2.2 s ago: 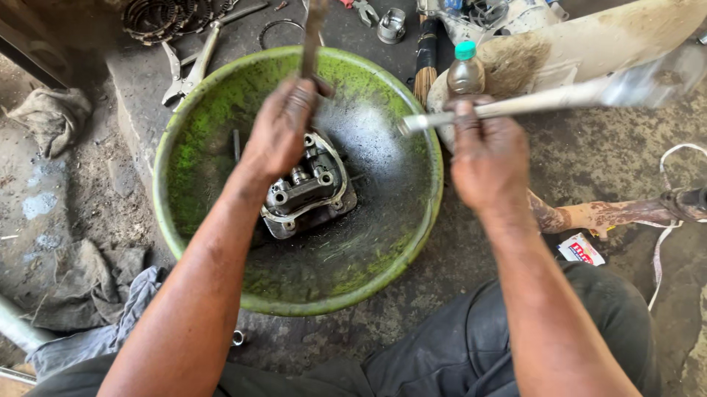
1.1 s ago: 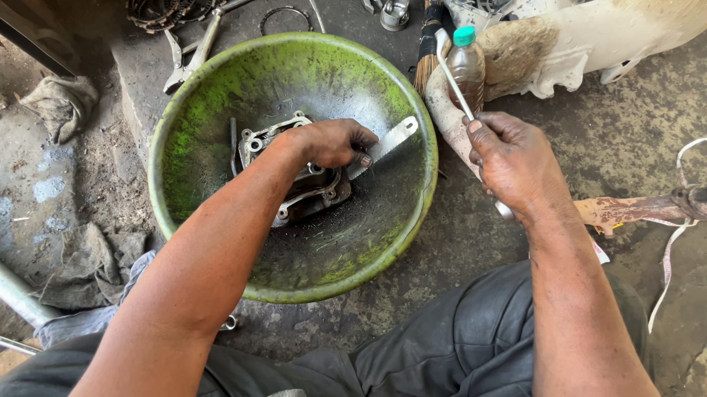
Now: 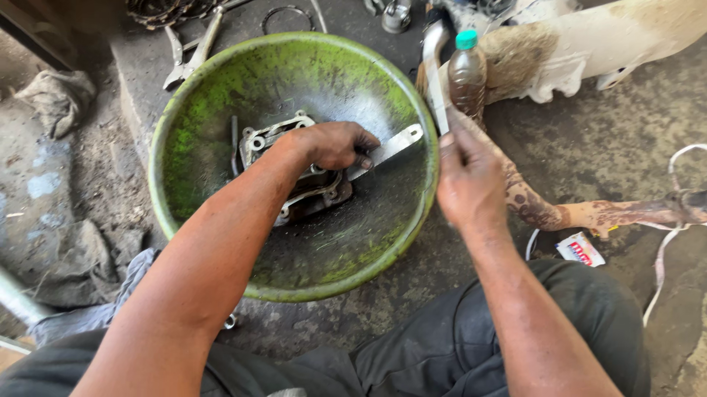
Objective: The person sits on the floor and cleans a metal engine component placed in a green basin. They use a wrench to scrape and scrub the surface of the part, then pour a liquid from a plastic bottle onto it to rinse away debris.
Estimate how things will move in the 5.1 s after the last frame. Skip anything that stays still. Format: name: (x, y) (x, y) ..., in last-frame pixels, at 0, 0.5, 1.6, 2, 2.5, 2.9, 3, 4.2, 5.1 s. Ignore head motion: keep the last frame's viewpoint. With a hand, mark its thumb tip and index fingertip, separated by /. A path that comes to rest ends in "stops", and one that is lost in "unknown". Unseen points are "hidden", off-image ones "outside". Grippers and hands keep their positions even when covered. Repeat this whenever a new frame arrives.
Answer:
flat steel saw blade: (387, 150) (383, 153) (381, 146) (339, 86) (416, 142) (388, 180) (372, 164) (359, 159) (361, 162)
long silver ring wrench: (444, 119) (461, 115) (414, 154) (500, 149) (412, 257) (412, 257) (412, 257) hidden hidden
metal engine cylinder head: (294, 169) (294, 169) (294, 169) (294, 169) (286, 176) (281, 163) (277, 161) stops
left hand: (371, 168)/(380, 152) (365, 172)/(367, 165) (358, 162)/(365, 161) (345, 120)/(346, 112) (305, 190)/(282, 115) (308, 183)/(277, 103) (311, 174)/(267, 103) (312, 168)/(270, 103) (310, 166)/(266, 101)
right hand: (436, 150)/(438, 133) (448, 139)/(438, 137) (409, 155)/(414, 143) (489, 147)/(505, 132) (413, 138)/(422, 127) (375, 160)/(381, 142) (366, 156)/(364, 142) (347, 150)/(355, 144) (361, 176)/(363, 148)

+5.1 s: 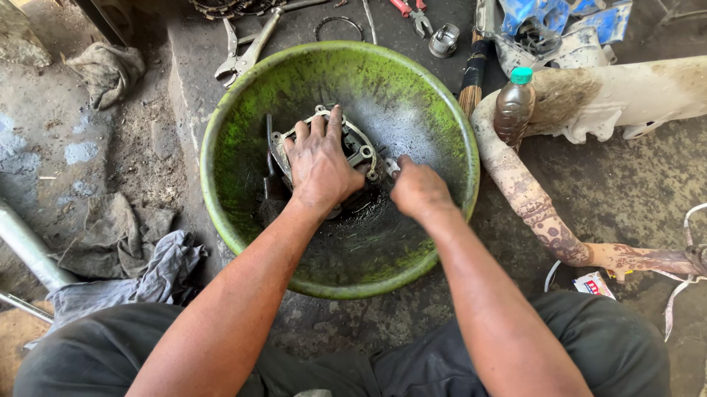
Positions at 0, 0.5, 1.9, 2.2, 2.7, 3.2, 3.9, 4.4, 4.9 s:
flat steel saw blade: (402, 176) (393, 179) (393, 181) (392, 181) (395, 189) (397, 183) (412, 197) (396, 194) (423, 191)
left hand: (360, 174)/(329, 105) (357, 171)/(330, 104) (360, 173)/(328, 105) (356, 175)/(330, 106) (350, 177)/(342, 107) stops
right hand: (401, 190)/(405, 163) (402, 189)/(397, 163) (399, 188)/(395, 172) (397, 180)/(392, 164) (404, 200)/(396, 175) (406, 182)/(406, 168) (400, 192)/(393, 178) (388, 190)/(388, 180) (410, 192)/(405, 177)

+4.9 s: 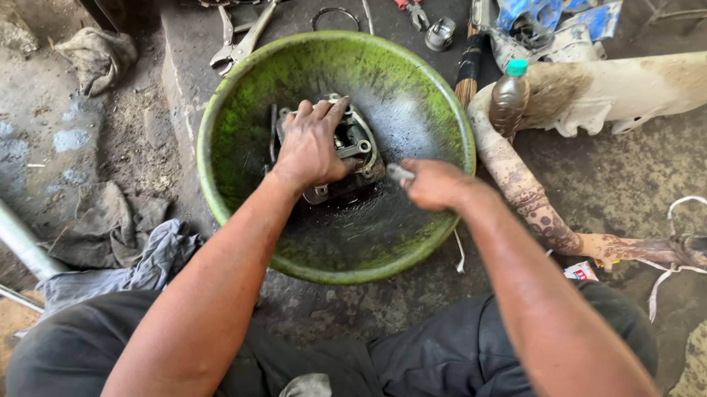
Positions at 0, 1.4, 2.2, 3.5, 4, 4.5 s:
left hand: (354, 166)/(340, 96) (355, 170)/(352, 99) stops
right hand: (405, 182)/(400, 167) (382, 191)/(393, 197) (382, 185)/(391, 182) (386, 193)/(397, 198) (387, 192)/(396, 202) (395, 202)/(404, 205)

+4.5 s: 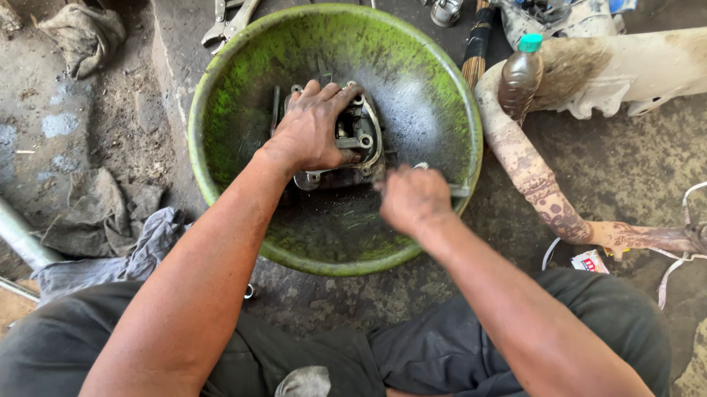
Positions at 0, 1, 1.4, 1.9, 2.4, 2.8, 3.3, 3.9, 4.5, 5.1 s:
flat steel saw blade: (422, 184) (438, 165) (434, 168) (454, 121) (418, 121) (456, 158) (451, 146) (430, 110) (427, 122) (418, 129)
left hand: (354, 158)/(354, 84) (368, 154)/(345, 81) (373, 149)/(345, 78) (364, 153)/(348, 82) (397, 119)/(392, 123) (373, 151)/(352, 77) (378, 148)/(344, 84) stops
right hand: (397, 192)/(407, 194) (416, 159)/(407, 149) (410, 165)/(403, 158) (445, 95)/(448, 93) (405, 139)/(411, 103) (426, 160)/(421, 148) (436, 140)/(418, 106) (408, 130)/(403, 131) (403, 141)/(405, 131) (401, 146)/(402, 145)

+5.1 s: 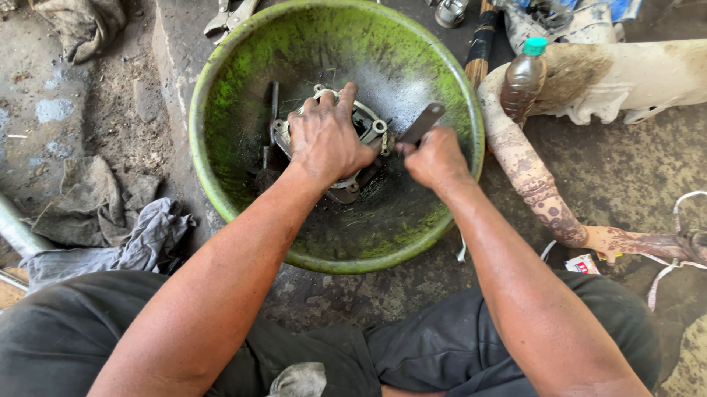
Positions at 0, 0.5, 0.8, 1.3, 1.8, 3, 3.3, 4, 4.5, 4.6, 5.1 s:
flat steel saw blade: (418, 129) (474, 98) (421, 117) (418, 120) (412, 127) (443, 98) (441, 109) (455, 93) (433, 95) (448, 94) (456, 91)
metal engine cylinder head: (330, 143) (336, 145) (333, 144) (332, 144) (332, 144) (343, 152) stops
left hand: (378, 146)/(344, 84) (382, 149)/(347, 84) (379, 147)/(346, 83) (378, 148)/(343, 86) (376, 148)/(343, 86) (364, 169)/(369, 97) (364, 169)/(370, 101) stops
right hand: (400, 146)/(402, 145) (431, 126)/(433, 123) (405, 131)/(413, 133) (406, 134)/(404, 138) (403, 135)/(405, 138) (418, 132)/(424, 123) (428, 110)/(422, 116) (425, 118)/(422, 122) (417, 122)/(412, 127) (425, 116)/(423, 123) (424, 121)/(419, 128)

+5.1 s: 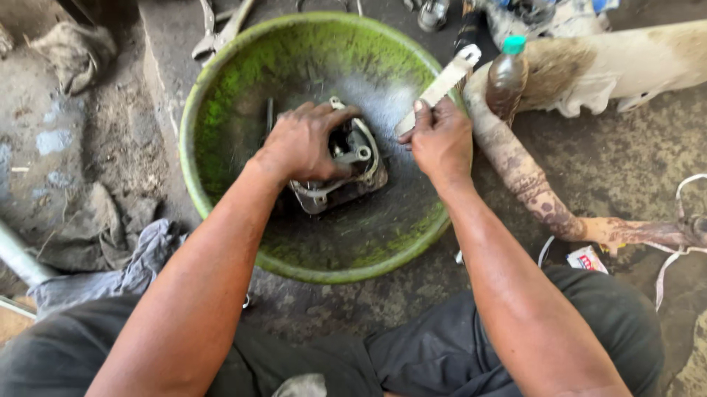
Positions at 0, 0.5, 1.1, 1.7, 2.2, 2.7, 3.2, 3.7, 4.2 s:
flat steel saw blade: (437, 90) (433, 98) (432, 117) (410, 147) (423, 123) (420, 138) (440, 117) (406, 137) (426, 129)
right hand: (408, 122)/(404, 129) (410, 122)/(409, 124) (423, 128)/(446, 92) (411, 142)/(456, 87) (418, 129)/(477, 72) (408, 141)/(455, 98) (429, 119)/(480, 80) (410, 130)/(463, 85) (411, 137)/(456, 90)

